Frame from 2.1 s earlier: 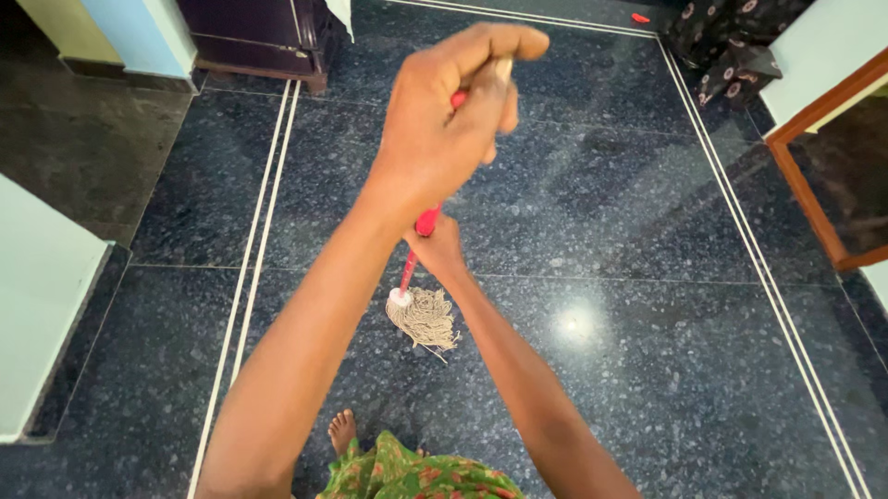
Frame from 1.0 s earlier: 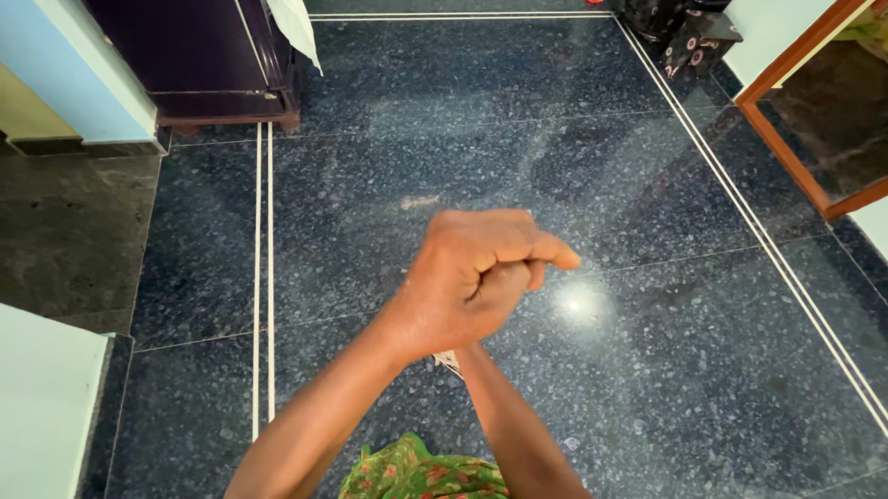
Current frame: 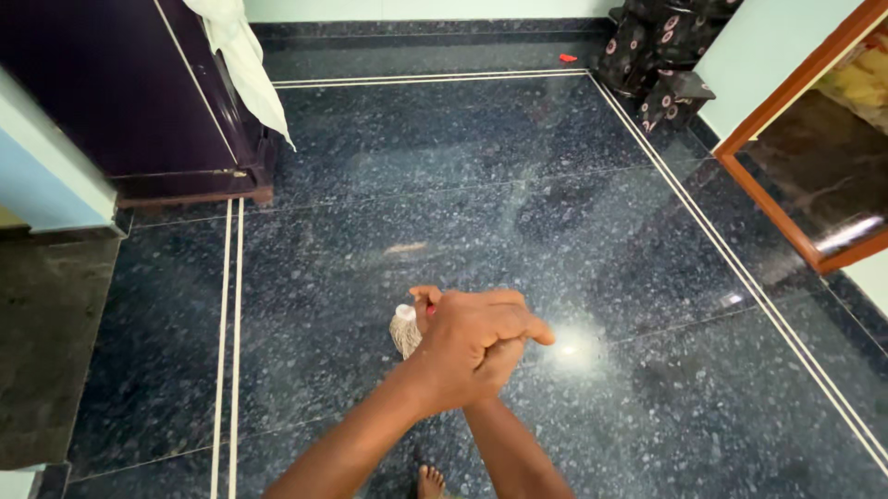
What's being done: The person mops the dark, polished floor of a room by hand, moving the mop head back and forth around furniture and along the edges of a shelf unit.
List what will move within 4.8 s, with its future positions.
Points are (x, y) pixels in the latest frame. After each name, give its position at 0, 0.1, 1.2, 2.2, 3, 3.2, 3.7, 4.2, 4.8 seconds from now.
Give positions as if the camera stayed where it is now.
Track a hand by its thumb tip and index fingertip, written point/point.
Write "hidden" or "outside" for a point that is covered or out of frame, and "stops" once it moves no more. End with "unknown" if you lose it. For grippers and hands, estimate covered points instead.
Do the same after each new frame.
string mop with red handle: (427, 312) (432, 292) (386, 146) (373, 82) outside outside outside outside outside
left hand: (515, 336)/(548, 337) (515, 320)/(548, 320) (428, 131)/(439, 118) (403, 66)/(411, 55) outside outside outside outside outside
right hand: (418, 295)/(419, 291) (418, 285)/(419, 277) (393, 177)/(389, 170) (380, 121)/(378, 117) (327, 7)/(326, 3) outside outside outside outside

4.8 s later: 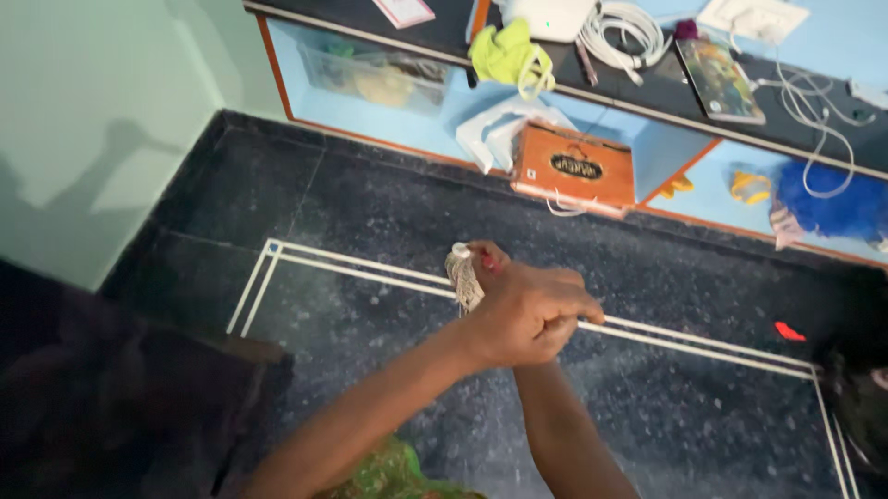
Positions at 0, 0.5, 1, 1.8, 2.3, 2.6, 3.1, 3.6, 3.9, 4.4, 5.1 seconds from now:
string mop with red handle: (488, 262) (457, 176) (440, 118) (383, 129) (326, 136) (301, 134) (275, 113) (264, 101) (270, 96) (274, 101) (253, 120)
left hand: (570, 316)/(594, 318) (515, 231)/(529, 225) (489, 137)/(502, 127) (428, 124)/(438, 108) (346, 132)/(357, 115) (321, 124)/(327, 104) (316, 94)/(317, 73) (332, 96)/(325, 73) (338, 83)/(329, 62) (351, 83)/(346, 74) (325, 75)/(321, 57)
right hand: (472, 260)/(472, 250) (457, 197)/(456, 178) (452, 141)/(439, 120) (377, 154)/(377, 145) (337, 173)/(336, 165) (309, 164)/(307, 156) (282, 149)/(278, 141) (265, 122)/(273, 133) (266, 110)/(270, 124) (276, 123)/(281, 133) (265, 167)/(254, 152)

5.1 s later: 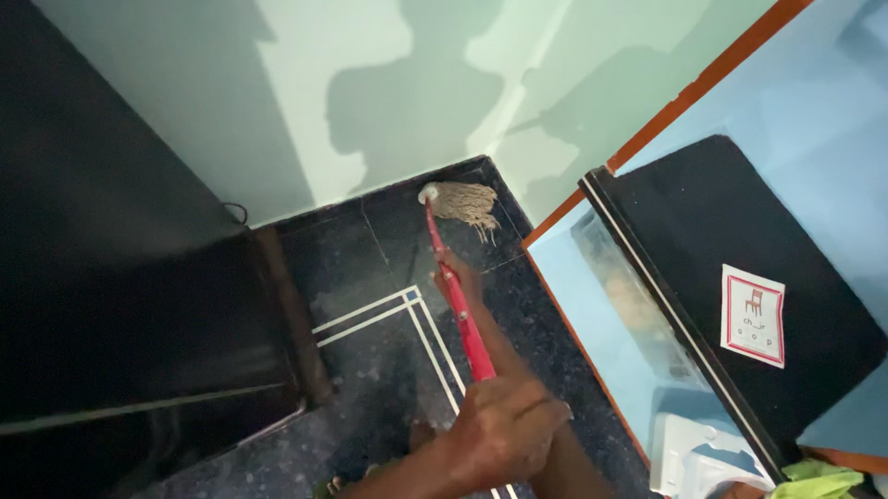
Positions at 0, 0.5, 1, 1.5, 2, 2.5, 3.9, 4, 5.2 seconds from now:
string mop with red handle: (452, 281) (366, 231) (325, 245) (280, 275) (230, 319) (328, 305) (430, 295) (409, 312) (383, 319)
left hand: (548, 423)/(563, 412) (447, 265)/(466, 246) (448, 260)/(450, 249) (402, 226)/(404, 215) (297, 146)/(317, 117) (179, 167)/(212, 146) (518, 277)/(542, 282) (498, 271)/(518, 274) unknown
right hand: (434, 276)/(438, 259) (377, 247)/(381, 232) (334, 270)/(333, 257) (300, 298)/(299, 285) (275, 303)/(272, 287) (329, 276)/(340, 283) (375, 237)/(393, 222) (347, 248)/(365, 229) (348, 322)/(371, 335)

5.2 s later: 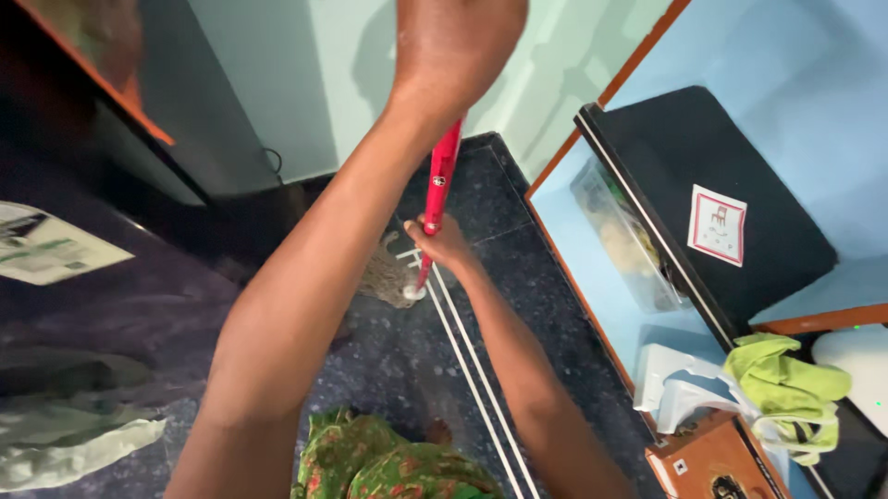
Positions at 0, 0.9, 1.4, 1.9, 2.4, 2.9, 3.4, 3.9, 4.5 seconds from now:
string mop with red handle: (433, 226) (538, 248) (610, 273) (611, 284) (558, 278) (516, 300) (391, 290) (460, 302) (521, 322)
right hand: (406, 225)/(422, 240) (499, 234)/(508, 248) (575, 256)/(579, 266) (577, 273)/(583, 276) (521, 261)/(523, 273) (445, 257)/(453, 267) (390, 271)/(398, 273) (422, 287)/(425, 286) (479, 297)/(488, 308)

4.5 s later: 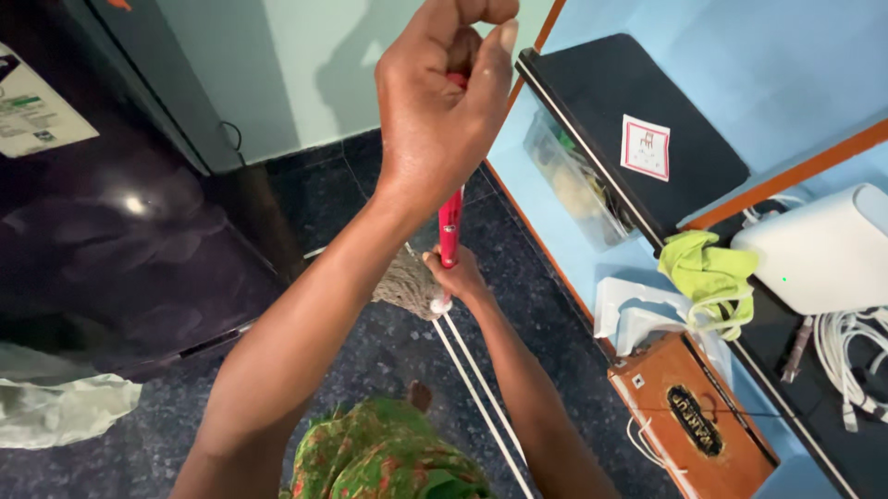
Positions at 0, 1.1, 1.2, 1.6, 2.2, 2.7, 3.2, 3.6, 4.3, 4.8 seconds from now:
string mop with red handle: (448, 258) (529, 291) (537, 297) (566, 317) (516, 286) (489, 272) (358, 261) (437, 213) (459, 339) (580, 381)
left hand: (506, 27)/(505, 13) (522, 192)/(530, 192) (543, 196)/(551, 199) (581, 202)/(593, 206) (531, 164)/(537, 179) (513, 173)/(506, 184) (480, 202)/(476, 194) (458, 182)/(457, 175) (503, 264)/(505, 257) (697, 371)/(713, 363)
right hand: (425, 256)/(436, 266) (515, 291)/(518, 288) (524, 298)/(527, 295) (546, 313)/(554, 311) (505, 288)/(507, 288) (428, 254)/(435, 252) (358, 278)/(366, 265) (353, 303)/(360, 283) (434, 318)/(442, 325) (546, 338)/(552, 343)

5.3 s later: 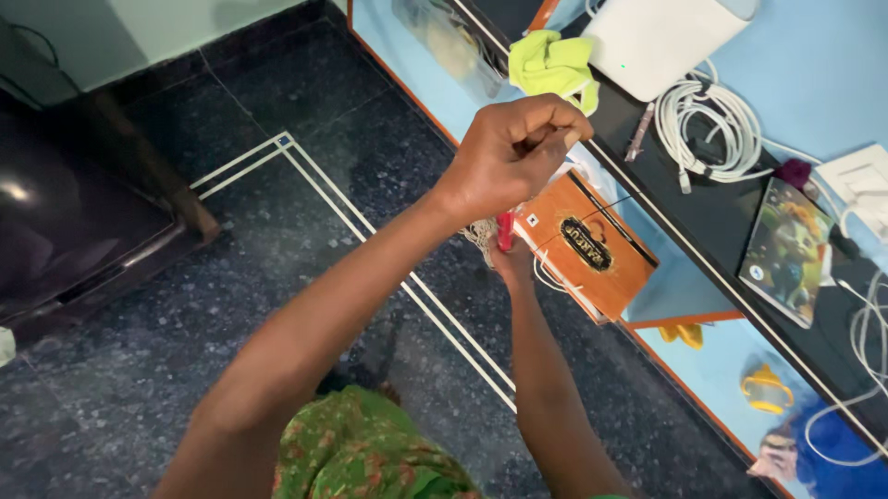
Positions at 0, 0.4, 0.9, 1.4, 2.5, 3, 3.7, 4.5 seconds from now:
string mop with red handle: (504, 238) (467, 252) (377, 252) (240, 252) (397, 270) (496, 312) (541, 341) (559, 358)
left hand: (563, 136)/(582, 134) (504, 156)/(504, 162) (416, 245)/(411, 241) (369, 230)/(371, 222) (566, 80)/(576, 70) (762, 234)/(787, 226) (850, 306)/(861, 308) outside
right hand: (489, 237)/(496, 242) (460, 246)/(467, 249) (351, 243)/(361, 241) (255, 264)/(256, 244) (387, 255)/(395, 226) (473, 286)/(485, 269) (512, 304)/(511, 318) (519, 321)/(531, 308)

